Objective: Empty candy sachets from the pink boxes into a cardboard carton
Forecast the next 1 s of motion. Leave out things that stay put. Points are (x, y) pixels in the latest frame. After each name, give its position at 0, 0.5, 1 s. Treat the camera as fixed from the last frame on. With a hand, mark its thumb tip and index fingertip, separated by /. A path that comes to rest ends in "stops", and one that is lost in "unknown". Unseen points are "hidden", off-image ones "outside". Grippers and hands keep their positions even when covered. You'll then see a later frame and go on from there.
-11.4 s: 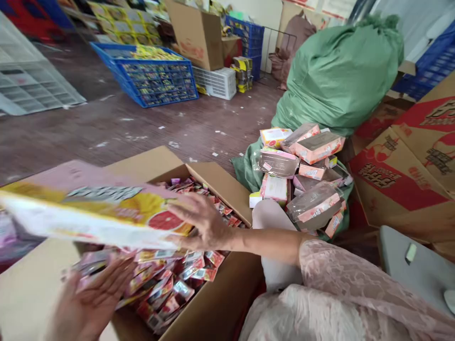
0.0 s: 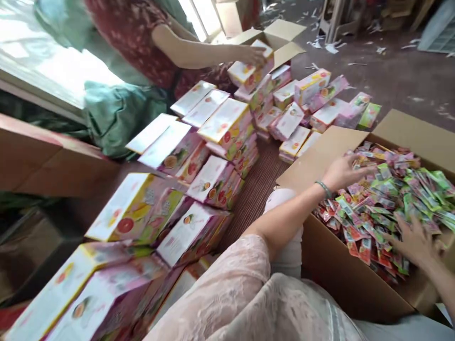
pink passion fruit candy box: (212, 181) (197, 232) (188, 241)
heap of candy sachets: (391, 199) (372, 200) (372, 200)
left hand: (378, 168)/(361, 159) (206, 234)/(190, 217) (189, 232)/(189, 213)
right hand: (384, 229)/(394, 210) (386, 252)/(389, 231) (373, 249)/(373, 239)

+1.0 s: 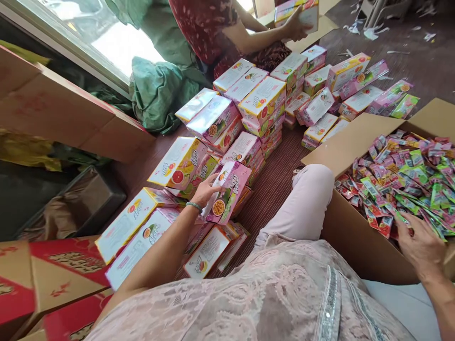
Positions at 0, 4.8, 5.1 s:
pink passion fruit candy box: (227, 192) outside outside
heap of candy sachets: (402, 180) (414, 191) (417, 195)
left hand: (227, 186)/(224, 175) (436, 124)/(430, 118) outside/(438, 137)
right hand: (392, 217)/(392, 211) (429, 174)/(424, 176) (415, 180)/(420, 185)

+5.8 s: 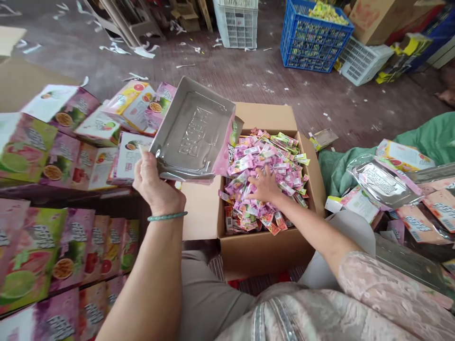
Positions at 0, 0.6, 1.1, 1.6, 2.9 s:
pink passion fruit candy box: (193, 131) (184, 134) (173, 138) (192, 136) (312, 130)
left hand: (147, 152)/(155, 157) (135, 150)/(147, 152) (121, 153)/(134, 152) (151, 151)/(153, 148) (225, 157)/(234, 152)
right hand: (244, 200)/(247, 181) (237, 233)/(231, 210) (232, 184)/(236, 165) (248, 189)/(253, 173) (322, 132)/(309, 135)

